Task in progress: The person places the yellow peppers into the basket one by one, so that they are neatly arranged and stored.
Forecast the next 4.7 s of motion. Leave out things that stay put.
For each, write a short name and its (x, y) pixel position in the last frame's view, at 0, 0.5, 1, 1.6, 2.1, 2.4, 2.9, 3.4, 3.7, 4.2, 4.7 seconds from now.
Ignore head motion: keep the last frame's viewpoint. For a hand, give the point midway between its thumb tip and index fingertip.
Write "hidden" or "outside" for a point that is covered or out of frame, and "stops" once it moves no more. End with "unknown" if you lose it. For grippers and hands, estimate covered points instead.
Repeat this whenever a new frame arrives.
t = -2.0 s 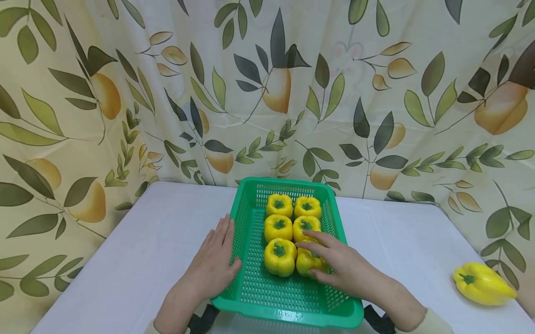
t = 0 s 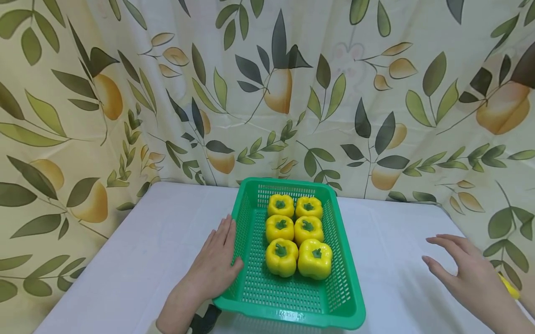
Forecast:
yellow bell pepper: (507, 286) (507, 286) (469, 274) (470, 277) (465, 273) (456, 267) (447, 267) (444, 265) (435, 264) (419, 258) (404, 253)
right hand: (434, 250) (473, 264) (471, 279) (473, 279) (471, 272) (465, 263) (458, 263) (447, 255) (442, 247) (421, 243) (409, 243)

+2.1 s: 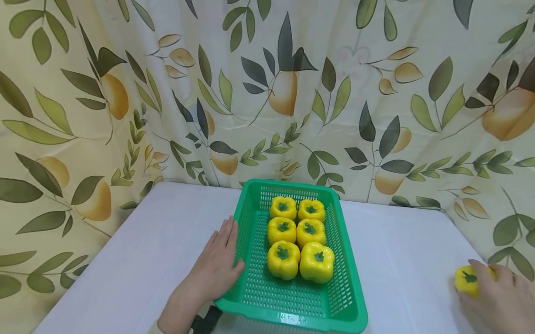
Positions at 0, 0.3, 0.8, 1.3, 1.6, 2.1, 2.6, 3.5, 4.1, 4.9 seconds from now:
yellow bell pepper: (471, 280) (462, 274) (452, 274) (449, 272) (441, 271) (425, 264) (411, 258) (397, 254) (379, 249) (350, 251)
right hand: (475, 279) (469, 270) (462, 270) (451, 261) (446, 253) (425, 249) (412, 248) (397, 248) (383, 238) (355, 240)

